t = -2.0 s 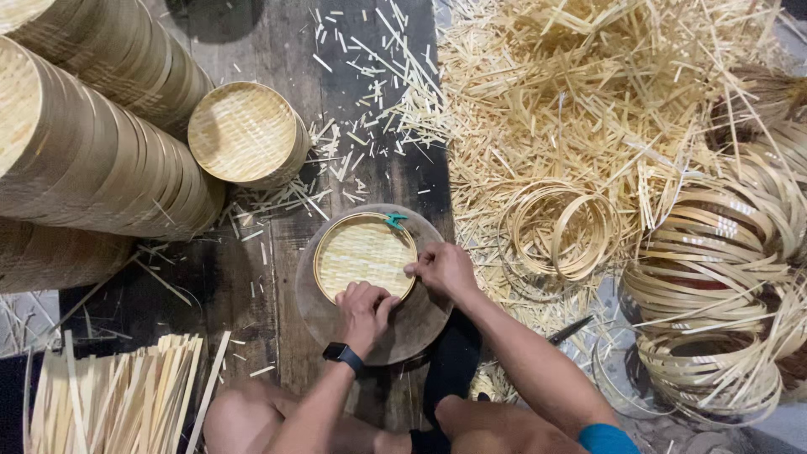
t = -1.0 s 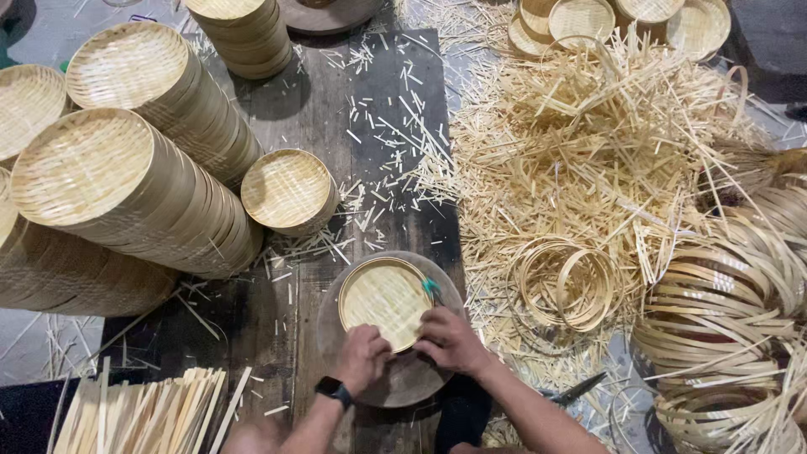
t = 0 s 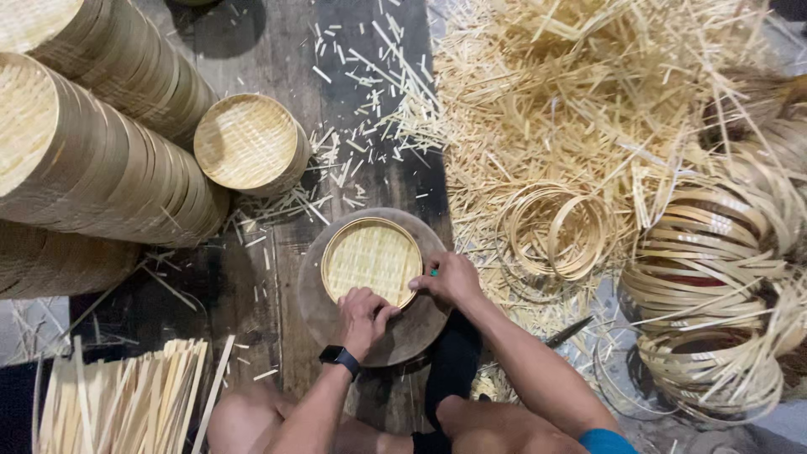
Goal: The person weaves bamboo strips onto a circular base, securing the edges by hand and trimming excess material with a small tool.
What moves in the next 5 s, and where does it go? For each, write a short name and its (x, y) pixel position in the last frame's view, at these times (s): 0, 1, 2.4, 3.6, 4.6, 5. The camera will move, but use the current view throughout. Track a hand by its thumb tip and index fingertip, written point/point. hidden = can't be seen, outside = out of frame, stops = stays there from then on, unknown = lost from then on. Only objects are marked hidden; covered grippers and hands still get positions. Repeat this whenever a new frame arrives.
round woven bamboo tray: (372, 264) (393, 303) hidden hidden hidden hidden
round woven bamboo tray: (246, 141) (246, 141) (384, 250) (388, 278) (380, 282) (375, 285)
small green clip: (434, 271) (464, 308) hidden (433, 276) (400, 228) (373, 228)
bamboo strip hoop: hidden hidden (580, 253) (392, 285) (380, 284) (378, 289)
left hand: (396, 310)/(386, 311) (393, 300)/(392, 290) (371, 315)/(381, 300) (360, 250)/(360, 235) stops
right hand: (410, 288)/(431, 278) (416, 298)/(408, 283) (600, 287)/(596, 289) (435, 278)/(434, 252) (407, 243)/(403, 218) (381, 243)/(381, 218)

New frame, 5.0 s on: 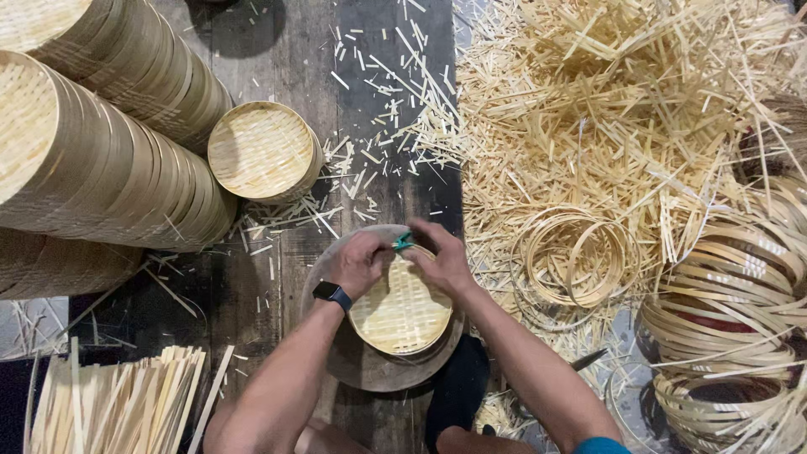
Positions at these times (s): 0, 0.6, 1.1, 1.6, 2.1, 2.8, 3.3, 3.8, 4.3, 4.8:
round woven bamboo tray: (400, 300) (402, 292) (402, 291) (399, 287) (396, 286) (396, 286) (383, 282) (377, 282) (379, 287) (384, 287)
small green clip: (402, 242) (340, 266) stops
bamboo strip hoop: (400, 301) (399, 290) (400, 290) (401, 286) (399, 286) (399, 286) (393, 286) stops
left hand: (383, 252)/(385, 244) (382, 344)/(372, 335) (386, 340)/(380, 334) (391, 345)/(383, 332) (384, 340)/(384, 331) (390, 345)/(386, 335) (395, 342)/(378, 333) stops
right hand: (406, 253)/(407, 227) (422, 342)/(427, 334) (435, 336)/(431, 335) (422, 348)/(411, 337) (421, 339)/(422, 333) (432, 341)/(423, 334) (373, 253)/(371, 238) (368, 255)/(387, 240) (398, 246)/(416, 246) (426, 252)/(437, 252)

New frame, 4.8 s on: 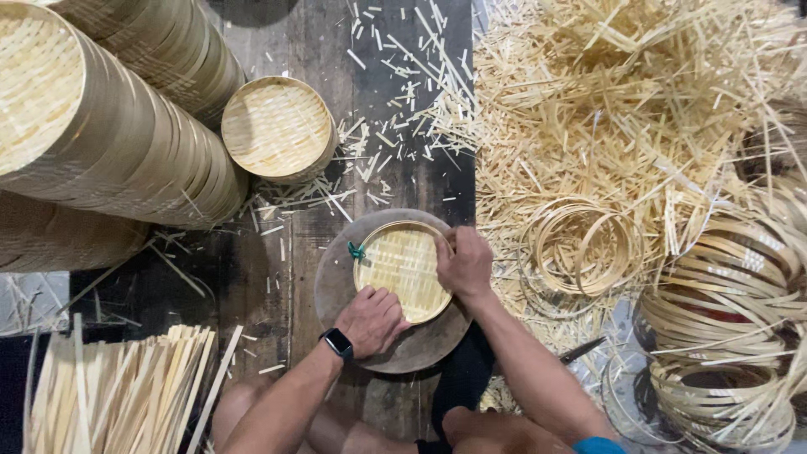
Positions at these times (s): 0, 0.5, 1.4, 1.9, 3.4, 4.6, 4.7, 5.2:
left hand: (407, 324)/(393, 318) (407, 324)/(393, 319) (404, 329)/(402, 320) (403, 324)/(396, 319) (390, 318)/(389, 312) (395, 318)/(393, 315) (382, 318)/(393, 307) (384, 320)/(387, 311)
right hand: (438, 240)/(449, 240) (423, 313)/(431, 319) (421, 321)/(421, 317) (420, 318)/(422, 313) (409, 322)/(408, 318) (409, 318)/(408, 314) (411, 318)/(411, 313) (406, 326)/(406, 317)

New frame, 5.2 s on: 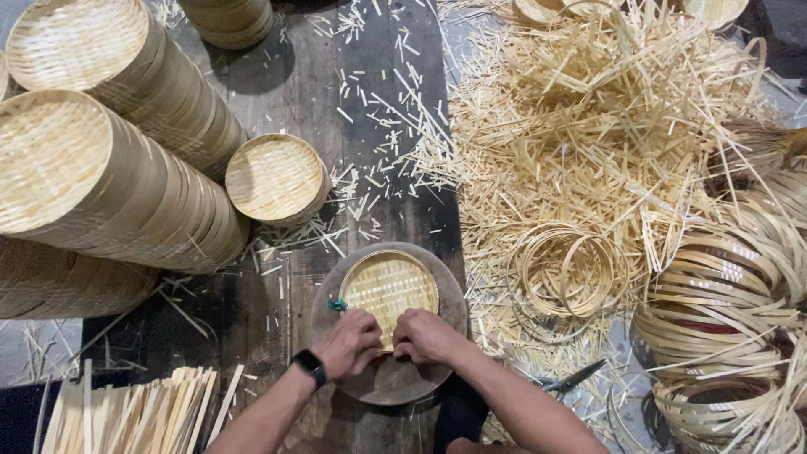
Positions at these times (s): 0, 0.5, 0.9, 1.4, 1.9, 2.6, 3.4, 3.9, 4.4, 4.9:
round woven bamboo tray: (388, 299) (384, 298) (387, 298) (387, 303) (389, 296) (408, 286) (408, 289) (410, 288) (399, 294) (390, 299)
bamboo strip hoop: (388, 299) (384, 298) (387, 298) (387, 303) (389, 296) (408, 286) (408, 289) (410, 288) (399, 294) (390, 299)
left hand: (378, 349)/(381, 340) (387, 352)/(384, 346) (387, 351)/(384, 341) (384, 356)/(388, 346) (397, 352)/(386, 354) (384, 324)/(376, 336) (394, 332)/(387, 341) (401, 337)/(390, 324) (403, 347)/(397, 338) (395, 354)/(394, 350)
right hand: (398, 353)/(399, 344) (399, 352)/(399, 345) (403, 350)/(401, 340) (413, 344)/(413, 340) (419, 343)/(415, 334) (420, 351)/(421, 336) (416, 350)/(421, 330) (420, 343)/(421, 334) (420, 342)/(426, 334) (412, 354)/(414, 340)

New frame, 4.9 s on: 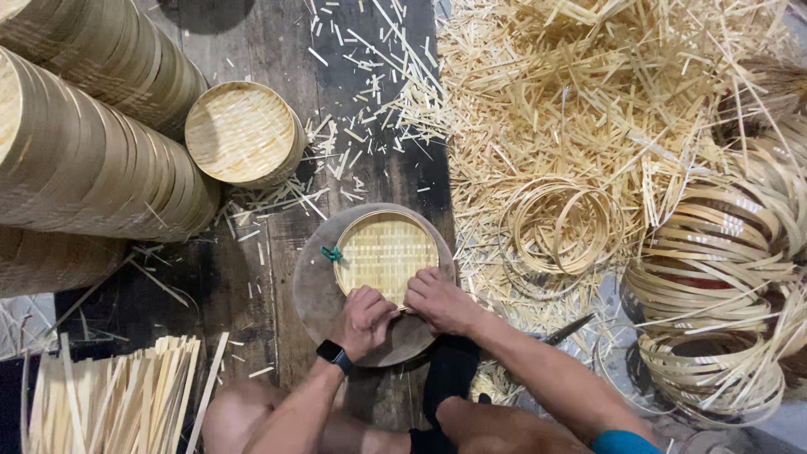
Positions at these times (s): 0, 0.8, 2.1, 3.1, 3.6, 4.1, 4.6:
round woven bamboo tray: (387, 260) (376, 269) (380, 268) (384, 289) (393, 284) (397, 304) (446, 217)
small green clip: (332, 253) (332, 253) (332, 253) (453, 233) (440, 257) (442, 267) hidden
bamboo strip hoop: (387, 260) (376, 269) (380, 268) (384, 289) (393, 284) (397, 304) (446, 217)
left hand: (392, 315)/(392, 311) (401, 321)/(398, 319) (407, 316)/(400, 310) (331, 274)/(328, 271) (376, 282)/(372, 256) (350, 271)/(351, 256) (319, 249)/(313, 240)
right hand: (410, 315)/(412, 301) (421, 283)/(435, 281) (418, 309)/(419, 294) (463, 214)/(449, 222) (414, 264)/(409, 254) (419, 273)/(408, 258) (519, 194)/(497, 188)

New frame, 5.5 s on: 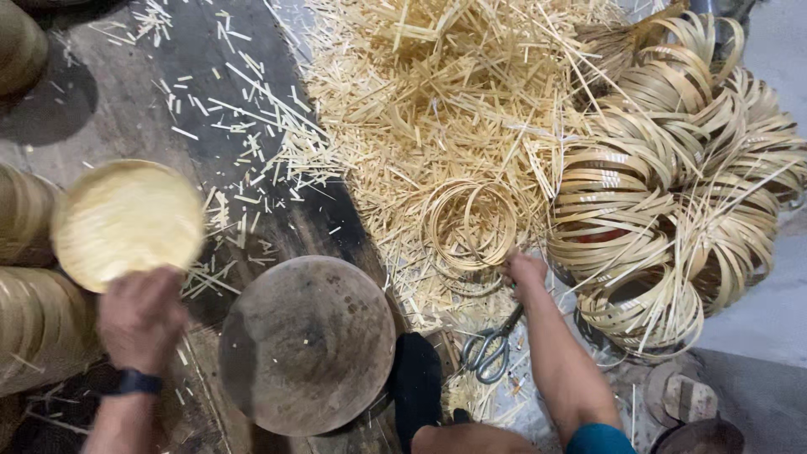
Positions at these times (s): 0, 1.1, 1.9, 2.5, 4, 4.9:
round woven bamboo tray: (129, 227) (315, 348) (312, 348) (312, 347) (284, 345) (290, 341)
small green clip: hidden (382, 331) (382, 343) (384, 344) (288, 279) (288, 279)
bamboo strip hoop: (489, 227) (328, 342) (326, 342) (327, 343) (301, 339) (301, 333)
left hand: (173, 278)/(180, 277) (284, 323)/(277, 307) (284, 313)/(270, 300) (282, 310)/(280, 308) (268, 304)/(269, 288) (299, 390)/(291, 382)
right hand: (510, 250)/(509, 254) (373, 326)/(367, 301) (375, 341)/(369, 305) (373, 345)/(367, 307) (339, 374)/(330, 357) (347, 371)/(341, 364)

